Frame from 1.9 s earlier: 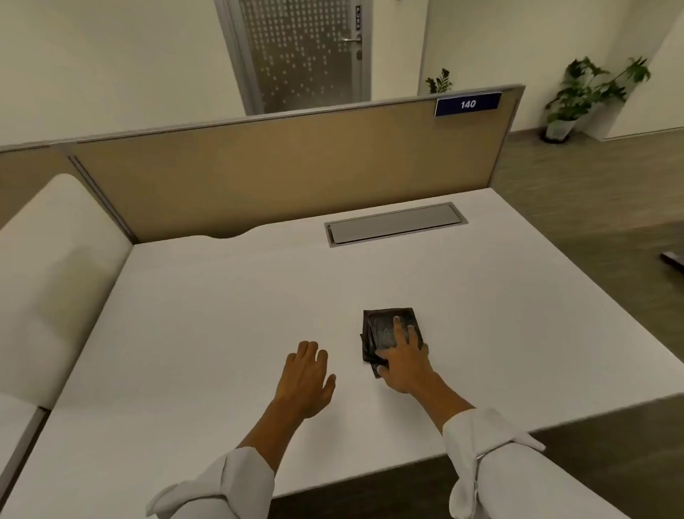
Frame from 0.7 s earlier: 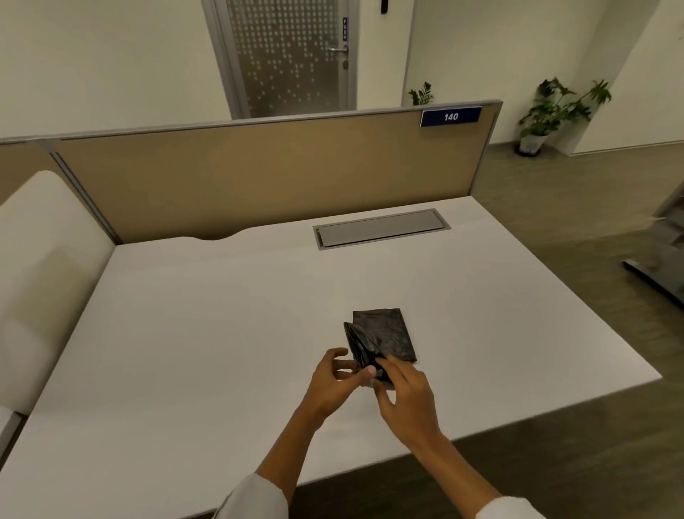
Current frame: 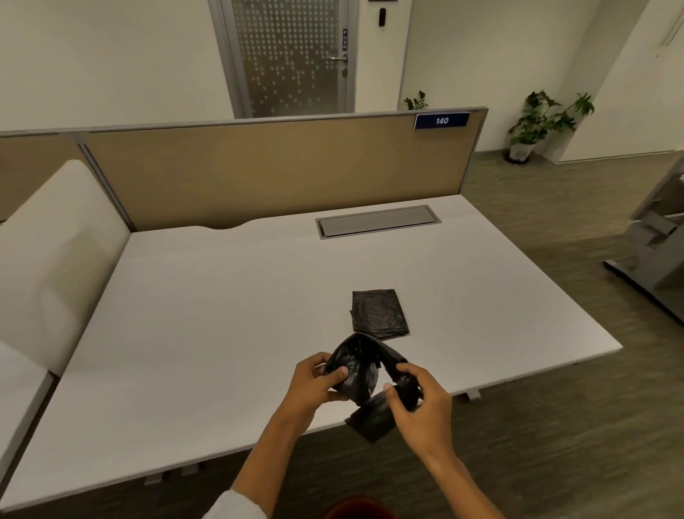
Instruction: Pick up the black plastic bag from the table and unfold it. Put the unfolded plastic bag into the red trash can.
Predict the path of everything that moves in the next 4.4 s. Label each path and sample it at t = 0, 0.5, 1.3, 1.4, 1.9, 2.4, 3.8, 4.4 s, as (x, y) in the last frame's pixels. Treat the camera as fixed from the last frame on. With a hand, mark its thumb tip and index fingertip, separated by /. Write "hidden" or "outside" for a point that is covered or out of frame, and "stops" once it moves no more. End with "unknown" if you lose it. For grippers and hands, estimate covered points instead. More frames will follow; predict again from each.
black plastic bag: (370, 375) (376, 412) (382, 430) (383, 446) (385, 463) (379, 471) (358, 484) (392, 512)
left hand: (348, 371)/(344, 367) (327, 368)/(341, 379) (352, 408)/(355, 430) (340, 416)/(331, 418) (373, 451)/(370, 442) (347, 416)/(352, 421) (287, 429)/(297, 417) (311, 489)/(312, 414)
right hand: (386, 387)/(394, 367) (417, 411)/(418, 396) (417, 433)/(417, 408) (415, 438)/(419, 412) (395, 456)/(401, 431) (408, 514)/(412, 470) (442, 458)/(418, 447) outside/(457, 433)

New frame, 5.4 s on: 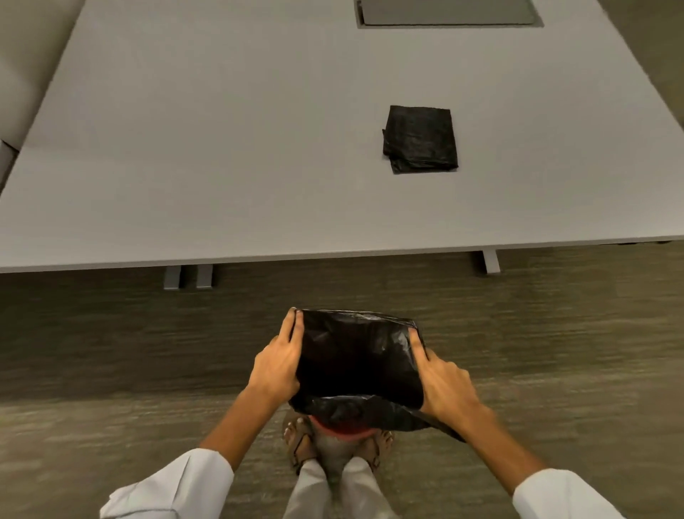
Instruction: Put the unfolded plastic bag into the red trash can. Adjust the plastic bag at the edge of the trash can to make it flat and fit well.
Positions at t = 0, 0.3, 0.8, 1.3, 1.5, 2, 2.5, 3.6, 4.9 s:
black plastic bag: (358, 369) (351, 372) (348, 364) (350, 355) (353, 358) (351, 378) stops
left hand: (295, 378)/(297, 309) (294, 374)/(301, 323) (297, 364)/(305, 328) (300, 348)/(312, 319) (309, 342)/(316, 331) (293, 385)/(295, 385) (290, 400)/(297, 398) (297, 414)/(298, 409) (298, 411)/(298, 408)
right hand: (403, 406)/(415, 324) (387, 399)/(398, 334) (392, 378)/(386, 334) (393, 364)/(382, 330) (392, 353)/(385, 337) (399, 399)/(400, 390) (386, 435)/(385, 431) (396, 418)/(392, 415) (395, 428)/(391, 426)

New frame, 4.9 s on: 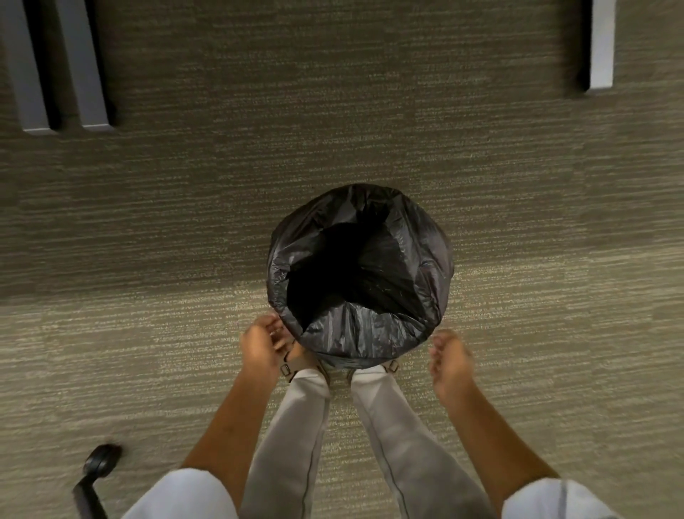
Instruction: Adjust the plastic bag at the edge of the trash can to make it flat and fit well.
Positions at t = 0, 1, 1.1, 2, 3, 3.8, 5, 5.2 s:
left hand: (276, 325)/(275, 323) (301, 346)/(292, 338) (266, 331)/(262, 328) (263, 252)/(277, 259) (281, 262)/(291, 262) (279, 292)/(294, 287) (282, 325)/(283, 323) (283, 342)/(291, 324)
right hand: (436, 341)/(429, 340) (382, 370)/(385, 362) (395, 365)/(400, 358) (440, 271)/(427, 268) (444, 265)/(426, 270) (450, 262)/(427, 262) (455, 270)/(429, 272) (445, 305)/(442, 302)

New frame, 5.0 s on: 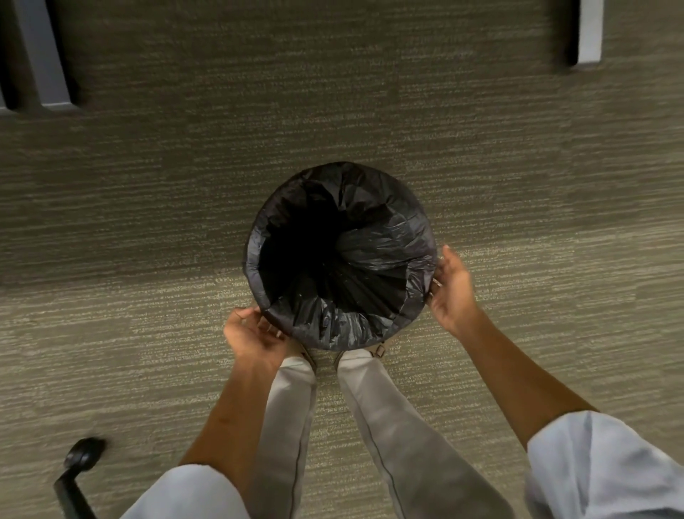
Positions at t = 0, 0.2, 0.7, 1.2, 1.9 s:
black plastic bag: (341, 257) (341, 256) (341, 254) (393, 232) (553, 93)
red trash can: (341, 259) (341, 259) (342, 257) (396, 233) (555, 95)
left hand: (260, 311)/(262, 308) (262, 329)/(270, 309) (265, 331)/(269, 296) (302, 296)/(319, 264) (386, 163)/(384, 139)
right hand: (439, 251)/(412, 254) (429, 287)/(426, 284) (419, 292)/(418, 280) (466, 275)/(461, 266) (576, 181)/(581, 184)

